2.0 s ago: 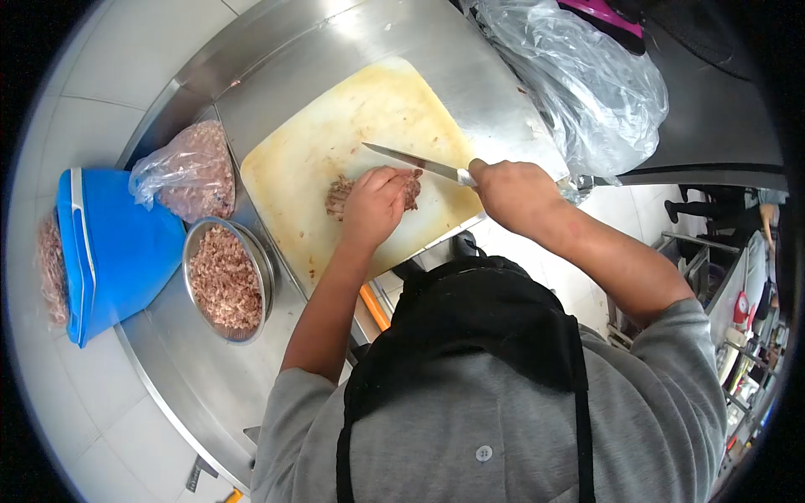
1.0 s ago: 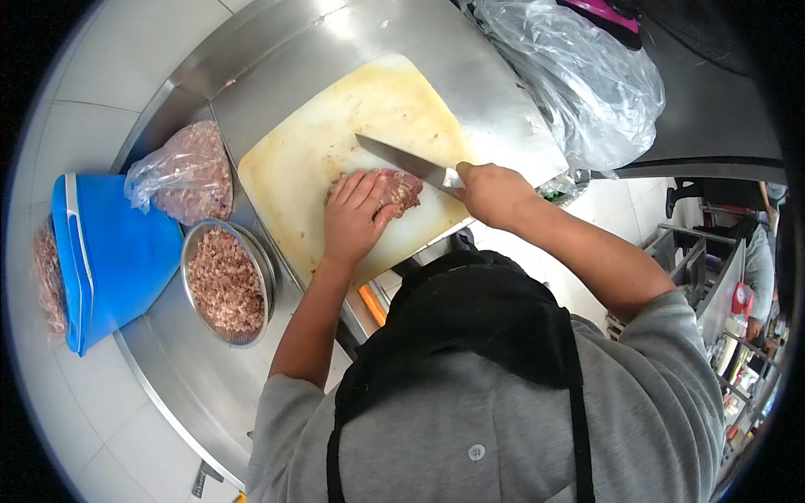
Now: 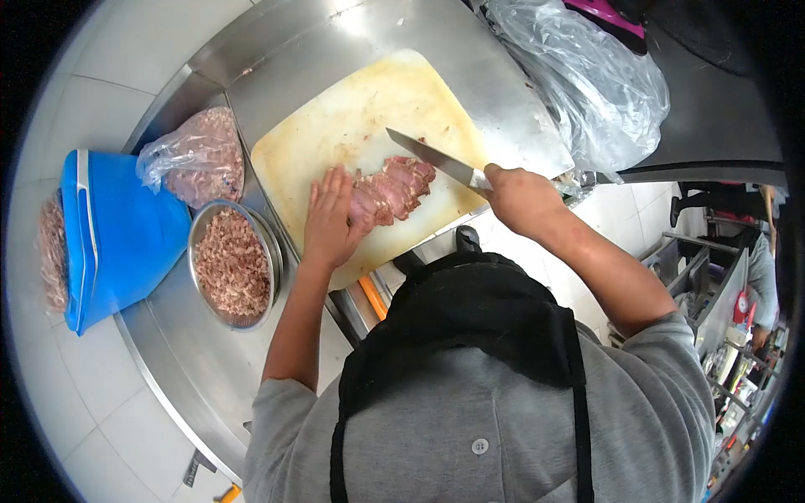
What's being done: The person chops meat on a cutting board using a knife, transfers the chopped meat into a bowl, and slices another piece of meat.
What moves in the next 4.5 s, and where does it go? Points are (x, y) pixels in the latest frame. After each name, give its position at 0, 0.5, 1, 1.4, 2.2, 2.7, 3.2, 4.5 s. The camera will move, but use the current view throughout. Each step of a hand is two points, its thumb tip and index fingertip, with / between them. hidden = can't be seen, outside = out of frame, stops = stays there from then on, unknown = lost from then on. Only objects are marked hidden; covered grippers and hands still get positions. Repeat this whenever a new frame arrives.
chef's knife with white handle: (454, 169) (455, 165) (453, 166) (462, 163) (419, 160) (435, 170) (423, 167) (426, 181)
left hand: (375, 214)/(352, 170) (347, 228)/(323, 196) (360, 214)/(355, 207) (368, 227)/(368, 205) (410, 187)/(409, 177) (410, 181)/(416, 170) (413, 178)/(415, 170) (398, 194)/(397, 187)
right hand: (492, 192)/(496, 186) (486, 190)/(502, 185) (486, 192)/(499, 184) (497, 188)/(506, 181) (470, 181)/(472, 177) (482, 190)/(480, 186) (477, 187)/(474, 182) (478, 204)/(476, 195)

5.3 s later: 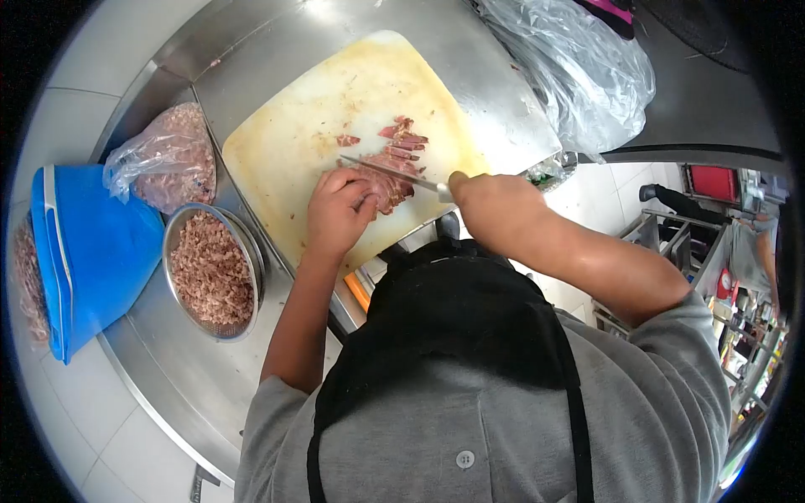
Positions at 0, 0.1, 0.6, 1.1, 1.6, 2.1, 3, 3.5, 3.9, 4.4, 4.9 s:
chef's knife with white handle: (413, 180) (381, 172) (381, 174) (397, 196) (365, 190) (364, 196) (342, 209) (339, 212) (336, 218) (342, 231) (325, 225)
pile of sliced pink meat: (380, 177) (380, 178) (378, 179) (374, 175) (372, 179) (368, 179) (358, 184) (355, 191) (354, 192) (345, 198) (345, 200)
left hand: (371, 196)/(370, 188) (372, 194)/(370, 186) (374, 202)/(370, 192) (370, 208)/(363, 195) (353, 206)/(354, 200) (349, 211)/(350, 205) (332, 222)/(334, 214) (330, 227)/(330, 222) (328, 233)/(327, 227) (319, 240)/(319, 233) (320, 241)/(319, 235)
right hand: (460, 202)/(457, 192) (441, 195)/(438, 186) (437, 196)/(438, 187) (448, 219)/(444, 206) (424, 214)/(422, 204) (426, 218)/(420, 209) (403, 228)/(401, 219) (395, 228)/(394, 215) (395, 237)/(392, 225) (394, 246)/(390, 235) (384, 241)/(381, 231)

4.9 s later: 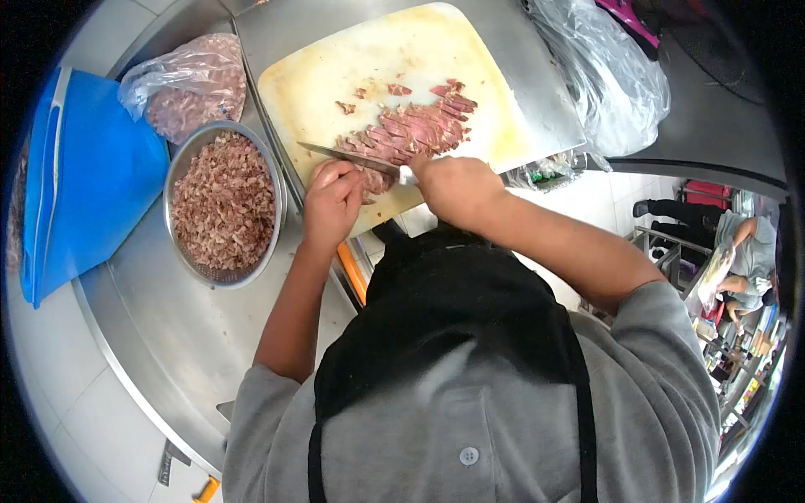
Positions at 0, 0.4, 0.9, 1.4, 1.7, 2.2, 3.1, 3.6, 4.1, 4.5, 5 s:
chef's knife with white handle: (374, 165) (380, 177) (390, 190) (376, 183) (368, 183) (383, 193) (372, 196) (479, 80) (430, 117) (424, 99) (472, 64)
pile of sliced pink meat: (404, 140) (402, 147) (404, 146) (404, 147) (401, 147) (400, 144) (400, 144) (408, 142) (419, 146) (424, 144) (426, 138)
left hand: (359, 184)/(360, 177) (358, 190)/(360, 184) (358, 191)/(358, 186) (352, 199)/(356, 190) (345, 201)/(355, 193) (353, 206)/(353, 200) (350, 214)/(349, 205) (383, 198)/(338, 133) (412, 175)/(339, 133) (411, 193)/(353, 133) (436, 172)/(437, 98)
right hand: (436, 189)/(432, 180) (445, 197)/(441, 188) (441, 209)/(436, 199) (439, 204)/(431, 193) (431, 201)/(425, 192) (441, 209)/(434, 200) (429, 210)/(433, 201) (526, 106)/(523, 100) (492, 108)/(481, 104) (480, 77)/(468, 74) (512, 84)/(519, 78)

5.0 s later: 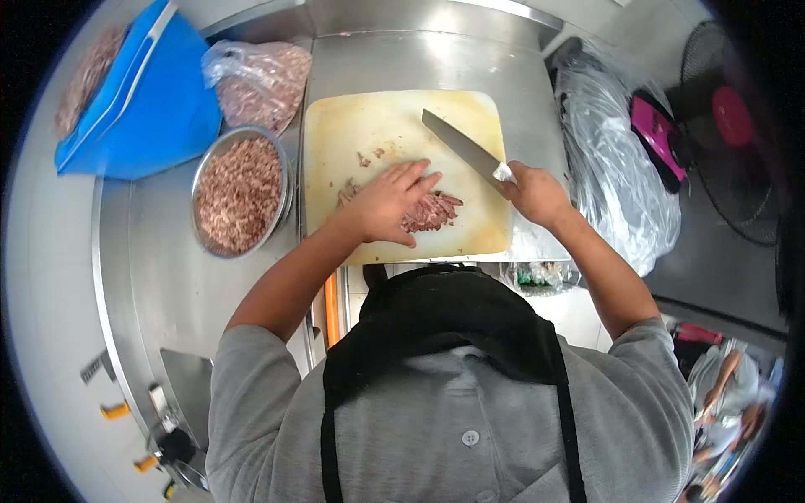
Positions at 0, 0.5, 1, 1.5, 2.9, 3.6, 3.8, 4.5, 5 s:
chef's knife with white handle: (477, 156) (502, 189) (497, 194) (499, 194) (494, 199) (495, 195) (495, 193) (477, 196) (456, 172)
pile of sliced pink meat: (407, 207) (405, 199) (412, 202) (421, 199) (417, 184) (411, 191) (414, 190) (425, 186) (425, 185)
left hand: (411, 238)/(433, 176) (429, 182)/(417, 155) (389, 238)/(383, 186) (410, 232)/(406, 166) (440, 194)/(432, 152) (383, 228)/(391, 162) (389, 228)/(389, 159) (443, 192)/(447, 173) (442, 192)/(442, 176)
right hand: (504, 183)/(515, 179) (514, 226)/(525, 227) (513, 231)/(520, 231) (515, 227)/(523, 224) (507, 234)/(517, 237) (508, 230)/(516, 233) (508, 231)/(516, 233) (492, 236)/(501, 238) (479, 225)/(481, 218)

